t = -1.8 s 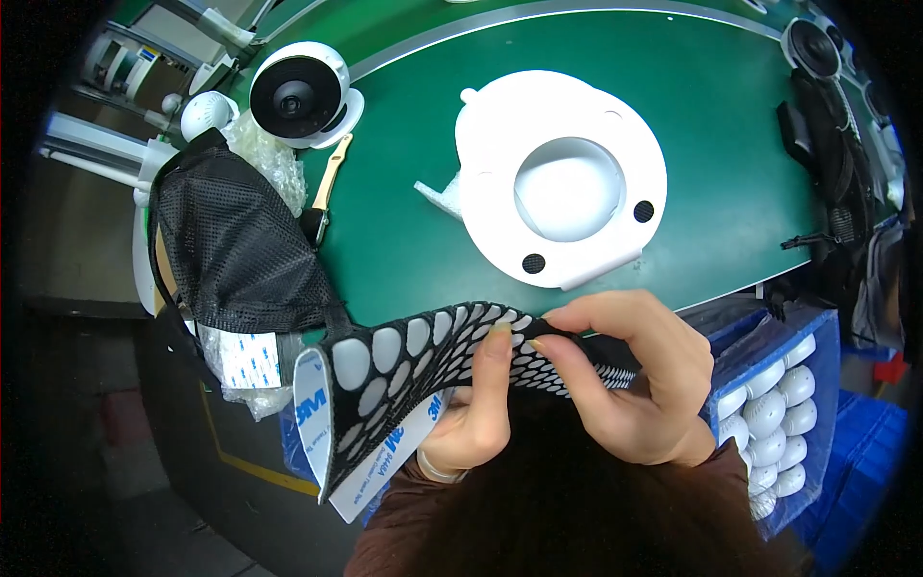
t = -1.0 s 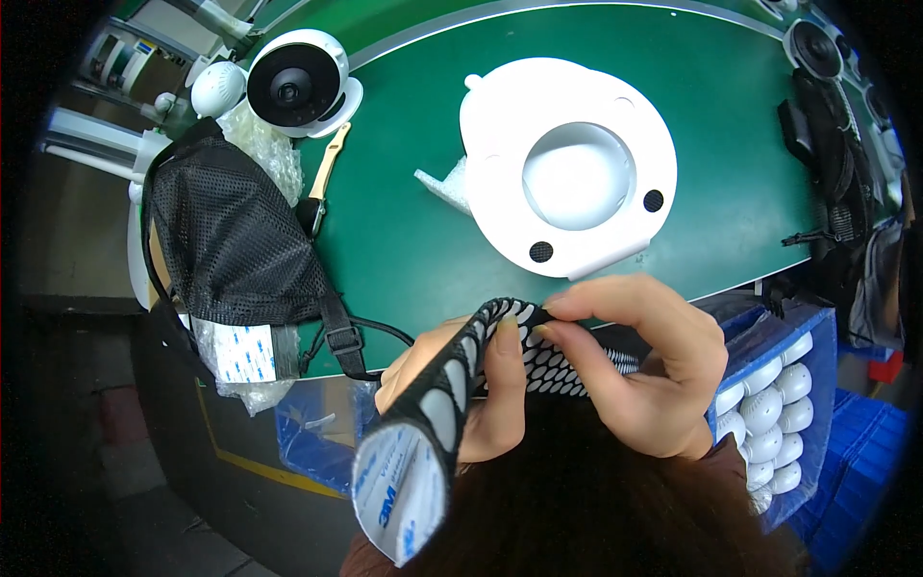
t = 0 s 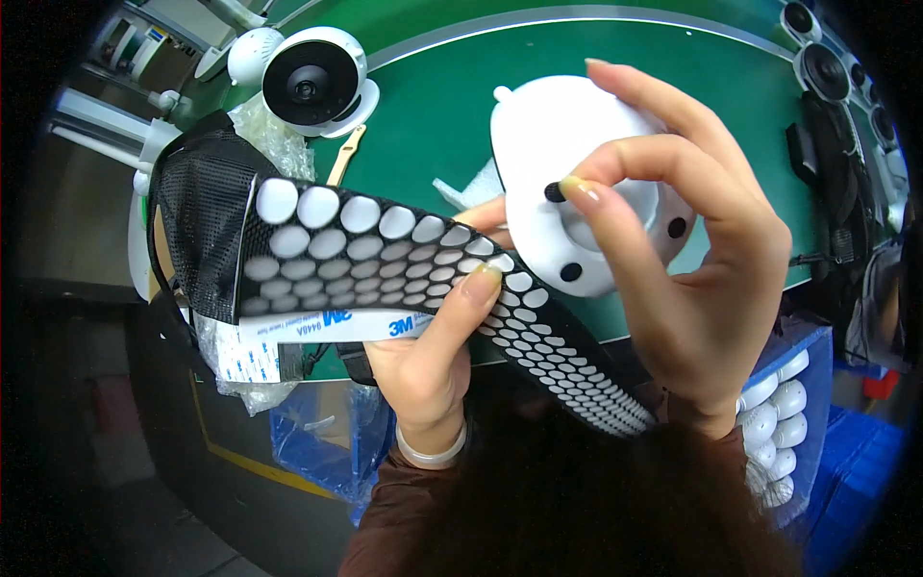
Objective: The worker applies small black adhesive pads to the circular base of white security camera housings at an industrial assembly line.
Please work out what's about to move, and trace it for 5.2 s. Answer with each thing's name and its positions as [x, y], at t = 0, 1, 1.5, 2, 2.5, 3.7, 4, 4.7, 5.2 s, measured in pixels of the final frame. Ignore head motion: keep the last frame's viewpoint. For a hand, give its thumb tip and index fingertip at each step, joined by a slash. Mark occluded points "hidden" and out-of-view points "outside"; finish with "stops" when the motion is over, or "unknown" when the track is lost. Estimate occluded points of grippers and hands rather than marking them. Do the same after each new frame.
black adhesive pad sheet with 3M backing: [440, 274] [417, 331] [434, 363] [448, 386] [425, 391] [449, 295] [449, 297] [397, 338] [369, 345]
white camera housing with ring base: [577, 173] [589, 186] [589, 186] [589, 186] [589, 186] [601, 181] [595, 192] outside outside
small round black pad: [555, 192] [536, 201] [536, 201] [536, 201] [536, 201] [536, 201] [536, 201] hidden hidden
small round black pad: hidden hidden hidden [532, 347] [523, 362] [658, 142] hidden hidden hidden
left hand: [483, 281]/[469, 203] [454, 325]/[418, 285] [490, 352]/[437, 310] [485, 357]/[484, 341] [485, 349]/[462, 311] [512, 298]/[367, 224] [491, 301]/[471, 252] [436, 339]/[436, 312] [439, 343]/[447, 339]
right hand: [595, 192]/[603, 175] [561, 364]/[570, 323] [556, 354]/[571, 331] [563, 355]/[577, 337] [566, 358]/[575, 348] [679, 129]/[675, 114] [630, 150]/[582, 62] outside [486, 15]/[465, 19]

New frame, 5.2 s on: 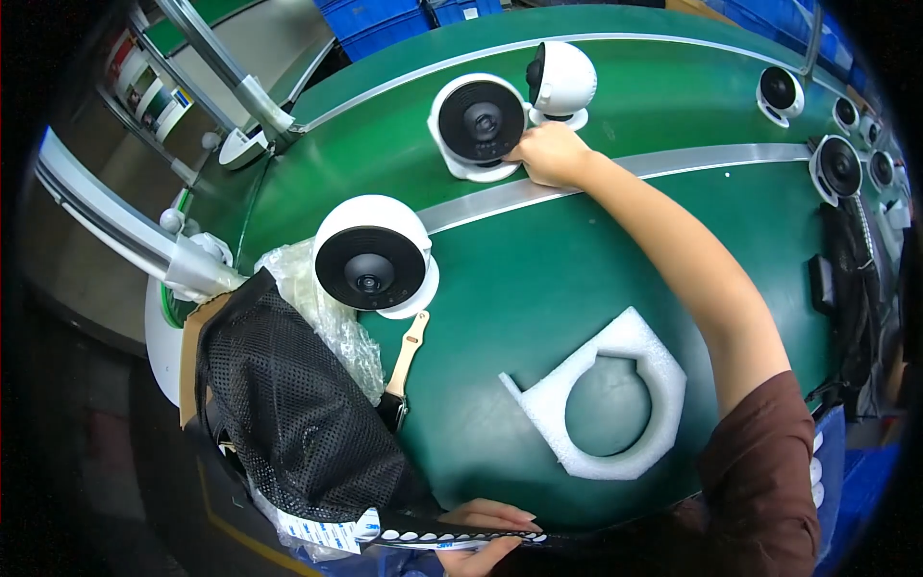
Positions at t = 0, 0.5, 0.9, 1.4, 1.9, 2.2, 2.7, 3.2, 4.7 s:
black adhesive pad sheet with 3M backing: [454, 534] [464, 538] [480, 521] [547, 505] [519, 527] [526, 519] [538, 535] [535, 549] [526, 520]
white camera housing with ring base: [479, 127] [557, 107] [557, 107] [557, 107] [557, 107] [557, 107] [557, 107] [557, 107] hidden
white camera housing with ring base: [561, 82] [582, 76] [658, 84] [637, 416] [630, 459] [630, 459] [630, 459] [630, 459] [637, 428]
small round black pad: hidden hidden hidden hidden hidden hidden hidden [595, 514] [604, 474]
left hand: [516, 531]/[523, 527] [513, 534]/[519, 531] [504, 522]/[506, 499] [586, 517]/[555, 433] [530, 529]/[513, 495] [549, 519]/[510, 468] [573, 526]/[552, 510] [571, 529]/[529, 512] [567, 520]/[564, 486]
right hand: [531, 159]/[508, 160] [571, 112]/[581, 45] [647, 99]/[682, 47] [609, 415]/[624, 308] [650, 514]/[661, 498] [644, 487]/[709, 410] [614, 536]/[629, 514] [616, 521]/[621, 515] [638, 474]/[638, 479]

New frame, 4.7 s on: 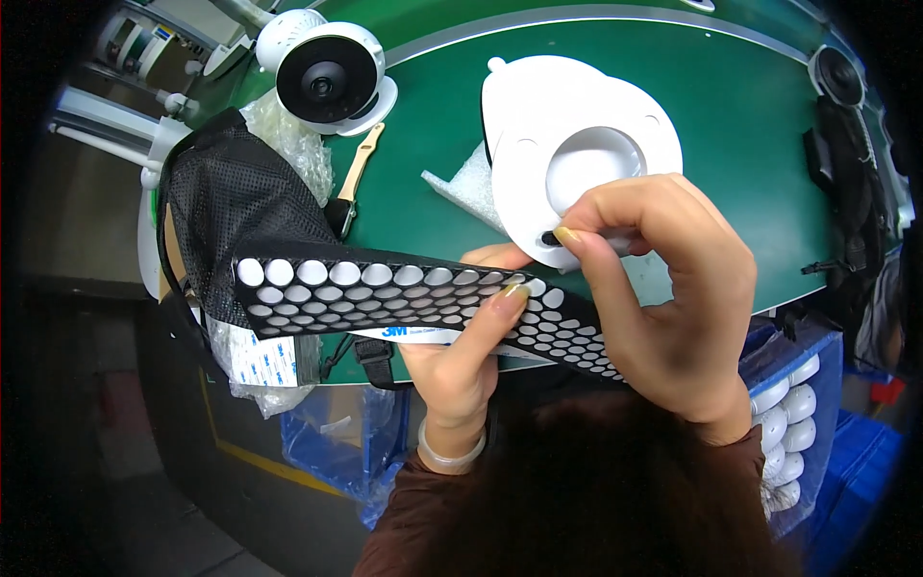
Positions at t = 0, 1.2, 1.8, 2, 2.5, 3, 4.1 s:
black adhesive pad sheet with 3M backing: [454, 299] [452, 375] [451, 388] [456, 382] [430, 333] [464, 304] [467, 262]
small round black pad: hidden hidden [549, 343] [556, 334] [606, 273] [649, 213] [636, 209]
left hand: [508, 305]/[501, 251] [524, 372]/[492, 322] [502, 355]/[489, 321] [506, 351]/[505, 323] [471, 326]/[366, 285] [504, 298]/[406, 225] [538, 281]/[426, 202]
right hand: [596, 238]/[591, 229] [575, 353]/[586, 335] [576, 344]/[592, 333] [582, 335]/[593, 319] [616, 346]/[627, 332] [671, 214]/[673, 207] [640, 203]/[626, 200]

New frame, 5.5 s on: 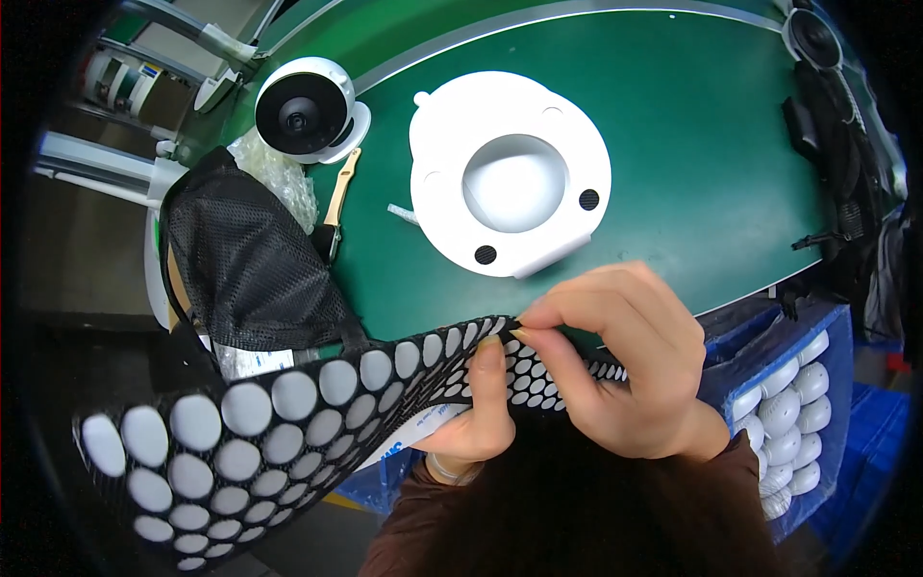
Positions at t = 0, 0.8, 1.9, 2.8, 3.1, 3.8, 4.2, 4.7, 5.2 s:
black adhesive pad sheet with 3M backing: [425, 372] [398, 288] [406, 359] [404, 358] [390, 289] [374, 269] [370, 274] [376, 264] [375, 313]
white camera housing with ring base: [509, 173] [509, 173] [509, 173] [509, 173] [500, 172] [466, 166] [451, 178] [522, 149] outside
small round black pad: [513, 326] [573, 122] [566, 123] [566, 123] [566, 123] hidden hidden hidden hidden
small round black pad: hidden hidden hidden [493, 304] [487, 203] [451, 180] [454, 188] hidden hidden
left hand: [455, 341]/[406, 309] [467, 297]/[361, 238] [470, 341]/[356, 294] [476, 330]/[405, 290] [461, 295]/[403, 247] [468, 286]/[412, 238] [462, 288]/[413, 247] [455, 287]/[425, 236] [439, 317]/[421, 283]
right hand: [550, 326]/[554, 315] [581, 108]/[590, 110] [539, 317]/[542, 302] [534, 304]/[529, 290] [538, 191]/[523, 173] [485, 169]/[480, 153] [491, 173]/[484, 162] [498, 129]/[511, 114] outside

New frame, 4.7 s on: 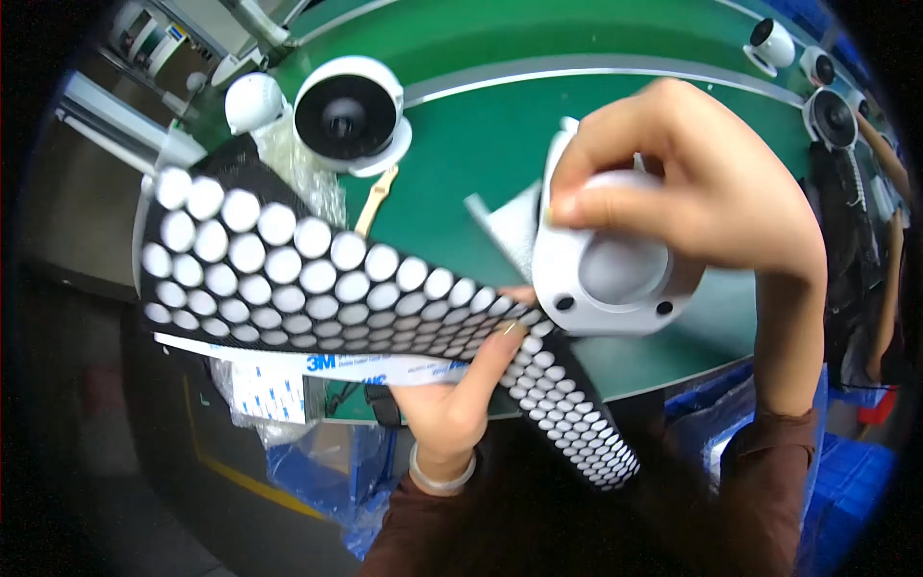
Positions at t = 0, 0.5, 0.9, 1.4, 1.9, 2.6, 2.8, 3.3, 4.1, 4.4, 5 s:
black adhesive pad sheet with 3M backing: [425, 310] [406, 353] [419, 374] [403, 414] [377, 402] [416, 364] [463, 350] [416, 347] [497, 394] [511, 401] [533, 441]
white camera housing with ring base: [613, 238] [533, 16] [543, 14] [600, 0] stops
white camera housing with ring base: [255, 104] [255, 104] [255, 104] [255, 104] [307, 66] [614, 73] [590, 210] [582, 208] stops
left hand: [503, 342]/[482, 290] [474, 365]/[457, 329] [469, 378]/[465, 354] [469, 388]/[459, 364] [474, 395]/[474, 386] [468, 367]/[435, 300] [536, 367]/[494, 275] [425, 345]/[412, 285] [571, 394]/[533, 344] [585, 399]/[546, 348] [589, 401]/[584, 405]
right hand: [580, 204]/[587, 187] [553, 12]/[547, 3] [594, 46]/[571, 45] [497, 44]/[465, 37] [353, 94]/[298, 60] [638, 21]/[598, 41] [627, 162]/[624, 144] [683, 557]/[630, 565] [639, 416]/[633, 383] [645, 389]/[645, 361] [646, 375]/[659, 370]

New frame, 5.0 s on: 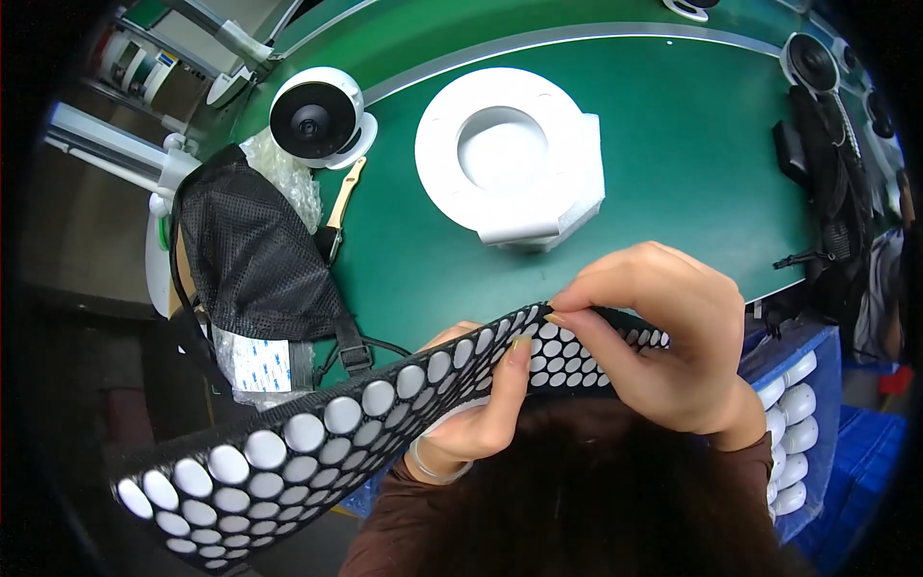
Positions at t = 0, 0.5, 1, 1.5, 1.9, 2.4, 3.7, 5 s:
black adhesive pad sheet with 3M backing: [454, 375] [424, 337] [432, 292] [418, 301] [405, 346] [427, 364] [440, 323] [421, 346]
white camera housing with ring base: [500, 154] [500, 154] [533, 163] [529, 167] stops
small round black pad: [545, 310] [538, 312] [509, 237] [504, 236] stops
small round black pad: hidden hidden hidden hidden hidden [532, 325] [608, 185] [604, 189]
left hand: [517, 338]/[506, 339] [487, 302]/[454, 265] [505, 309]/[487, 240] [512, 324]/[494, 244] [474, 331]/[468, 279] [493, 343]/[446, 302] [508, 306]/[496, 261] [485, 330]/[440, 293]
right hand: [579, 310]/[583, 300] [582, 300]/[578, 295] [561, 223]/[550, 209] [553, 222]/[550, 214] [584, 260]/[573, 230] [563, 329]/[559, 307] [618, 174]/[627, 176] [570, 314]/[569, 294]

